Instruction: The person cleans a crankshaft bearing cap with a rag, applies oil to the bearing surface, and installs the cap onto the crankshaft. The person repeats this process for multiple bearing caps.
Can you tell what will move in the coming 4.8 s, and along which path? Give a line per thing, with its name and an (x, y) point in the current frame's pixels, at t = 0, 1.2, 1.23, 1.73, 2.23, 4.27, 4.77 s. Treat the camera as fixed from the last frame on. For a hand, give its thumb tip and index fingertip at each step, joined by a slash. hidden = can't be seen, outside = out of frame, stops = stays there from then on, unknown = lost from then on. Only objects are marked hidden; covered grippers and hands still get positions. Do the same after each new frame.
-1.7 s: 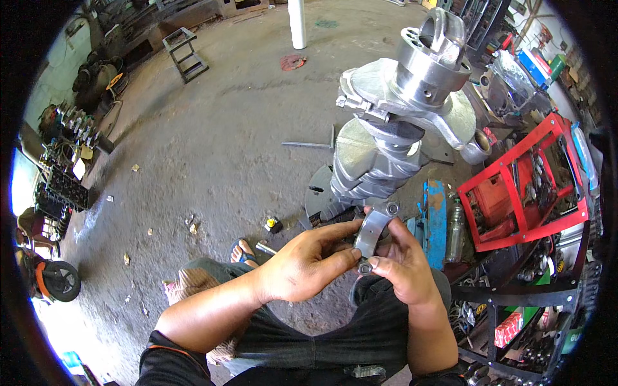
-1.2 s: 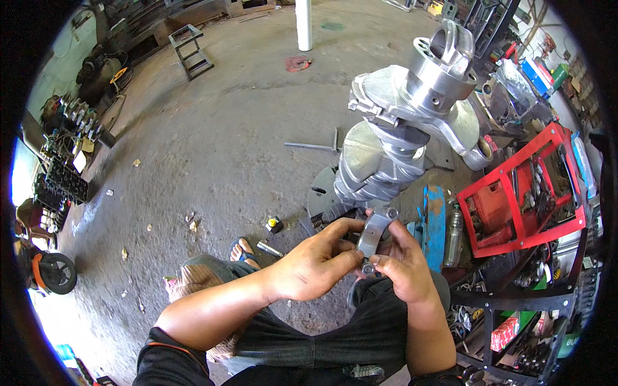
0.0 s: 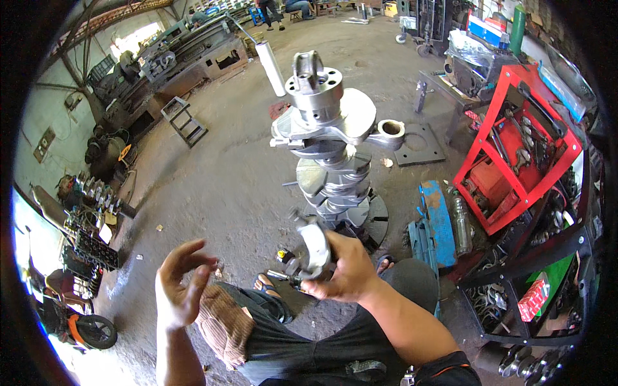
steel connecting rod with bolts: (314, 253) (319, 310) (318, 309) (344, 275) (299, 266) (235, 243) (236, 242)
pinkish-brown striped rag: (224, 323) (305, 269) (304, 266) (229, 316) (203, 313) stops
left hand: (211, 270)/(203, 245) (314, 298)/(288, 261) (310, 293)/(281, 259) (237, 347)/(213, 311) (315, 301)/(308, 270) (259, 270)/(256, 251) (261, 270)/(258, 250)
right hand: (297, 287)/(305, 250) (305, 340)/(296, 297) (305, 339)/(296, 295) (398, 253)/(322, 284) (287, 303)/(287, 266) unknown

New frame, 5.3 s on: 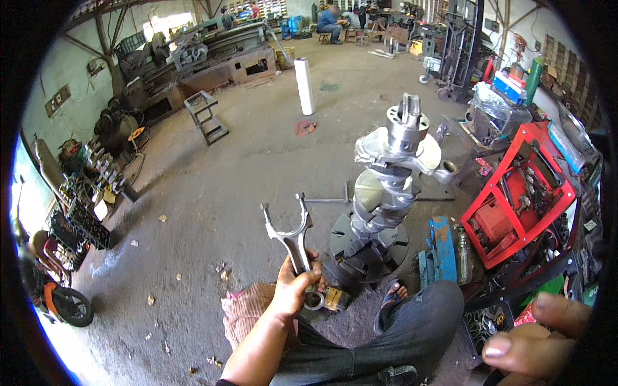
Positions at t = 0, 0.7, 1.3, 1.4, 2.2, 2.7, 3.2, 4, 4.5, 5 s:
steel connecting rod with bolts: (294, 243) (297, 244) (304, 246) (304, 247) (322, 265) (350, 275) (372, 244) (458, 238) (430, 252) (436, 249)
left hand: (317, 272)/(313, 255) (319, 275)/(315, 257) (326, 275)/(321, 258) (326, 275)/(321, 258) (303, 273)/(336, 282) (295, 282)/(341, 286) (311, 266)/(310, 259) (301, 247)/(300, 245) (301, 281)/(282, 268) (297, 277)/(292, 271)

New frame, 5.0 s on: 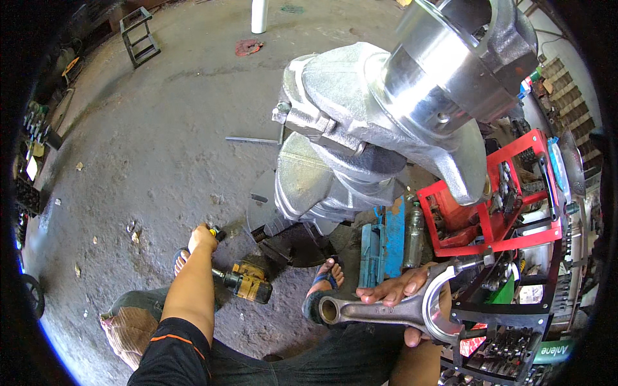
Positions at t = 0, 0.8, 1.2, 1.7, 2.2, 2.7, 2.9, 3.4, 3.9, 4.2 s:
steel connecting rod with bolts: (410, 310) (349, 303) (313, 316) (282, 341) (292, 339) (291, 344) stops
dark oil bottle with yellow nozzle: (217, 234) (170, 153) (131, 241) outside outside outside outside outside outside outside
left hand: (213, 240)/(207, 232) (171, 145)/(151, 147) (136, 199)/(116, 161) (177, 360)/(219, 363) (213, 366)/(272, 363) (209, 372)/(273, 372) (205, 374)/(271, 375) stops
right hand: (401, 350)/(408, 290) (333, 329)/(332, 288) (298, 346)/(305, 308) (269, 369)/(281, 330) (276, 367)/(291, 329) (275, 371)/(290, 331) (274, 370)/(288, 333) stops

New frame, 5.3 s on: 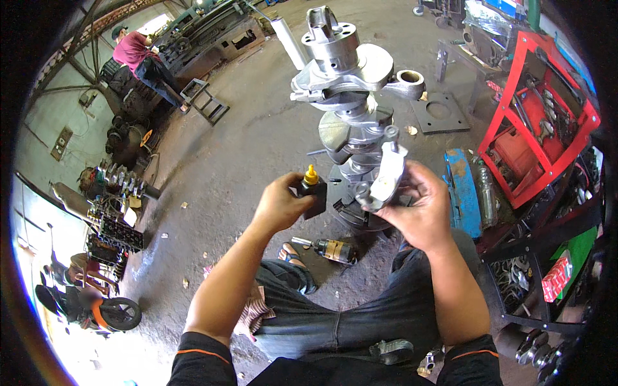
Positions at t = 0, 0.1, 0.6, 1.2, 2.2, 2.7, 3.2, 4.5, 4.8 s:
steel connecting rod with bolts: (388, 176) (401, 169) (420, 184) (416, 190) (374, 199) (368, 197) (362, 196) (377, 203) (368, 199)
dark oil bottle with yellow nozzle: (312, 195) (318, 196) (309, 213) (321, 228) stops
left hand: (310, 198)/(303, 181) (318, 197)/(310, 184) (311, 213)/(300, 209) (321, 233)/(314, 229) (330, 198)/(343, 179) (355, 224)/(356, 196) (348, 224)/(345, 199) (363, 221)/(368, 203) (366, 219)/(358, 198)
right hand: (369, 209)/(383, 168) (381, 200)/(396, 162) (400, 206)/(416, 171) (393, 211)/(412, 172) (360, 220)/(369, 193) (366, 222)/(373, 200) (354, 224)/(363, 201) (369, 212)/(372, 187) (365, 215)/(366, 185)

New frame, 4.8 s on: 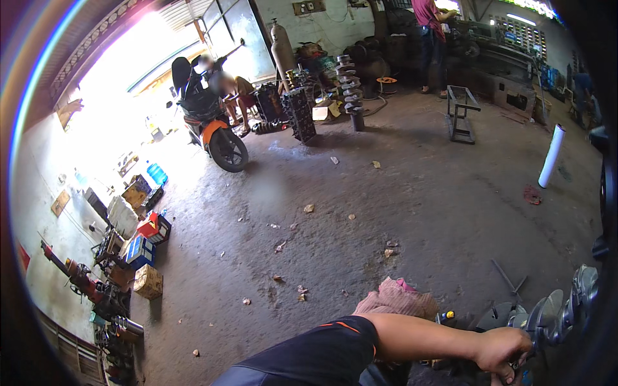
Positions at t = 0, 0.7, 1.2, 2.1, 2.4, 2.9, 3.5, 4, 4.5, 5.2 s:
steel connecting rod with bolts: (512, 368) (507, 370) hidden hidden (499, 362) (500, 361) (500, 363) (492, 364) (492, 362) (487, 365)
left hand: (502, 379)/(514, 364) (490, 383)/(506, 374) (495, 384)/(506, 373) (492, 368)/(496, 364) (487, 367)/(499, 365) (488, 368)/(501, 361) (491, 366)/(501, 366) (521, 345)/(526, 339) (506, 358)/(519, 345) (506, 358)/(516, 342)
right hand: (496, 369)/(518, 356) (492, 371)/(509, 362) (494, 369)/(504, 365) (484, 375)/(499, 365) (477, 369)/(493, 361) (477, 369)/(495, 359) (478, 368)/(495, 357) (474, 370)/(490, 358) (474, 369)/(491, 356) (470, 372)/(487, 360)

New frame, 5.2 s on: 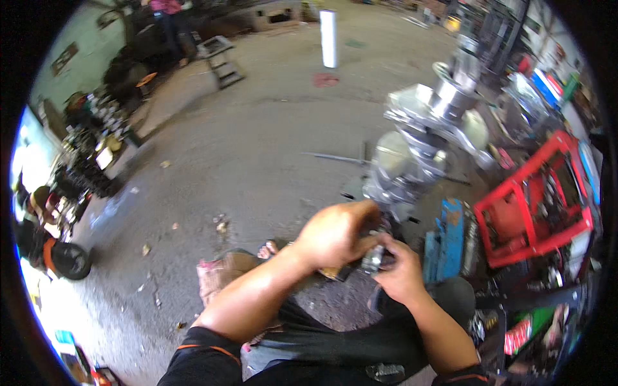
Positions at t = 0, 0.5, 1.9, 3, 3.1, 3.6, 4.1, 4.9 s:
steel connecting rod with bolts: (375, 256) (385, 255) (389, 262) (385, 260) (381, 264) stops
left hand: (382, 241)/(378, 219) (394, 241)/(389, 216) (394, 247)/(391, 225) (390, 249)/(386, 226) (391, 251)/(388, 229) (392, 245)/(389, 228) (388, 236)/(383, 223) (394, 242)/(388, 225)
right hand: (368, 269)/(374, 247) (384, 260)/(389, 232) (379, 262)/(386, 235) (379, 269)/(386, 244) (377, 272)/(384, 249) (368, 270)/(380, 252) stops

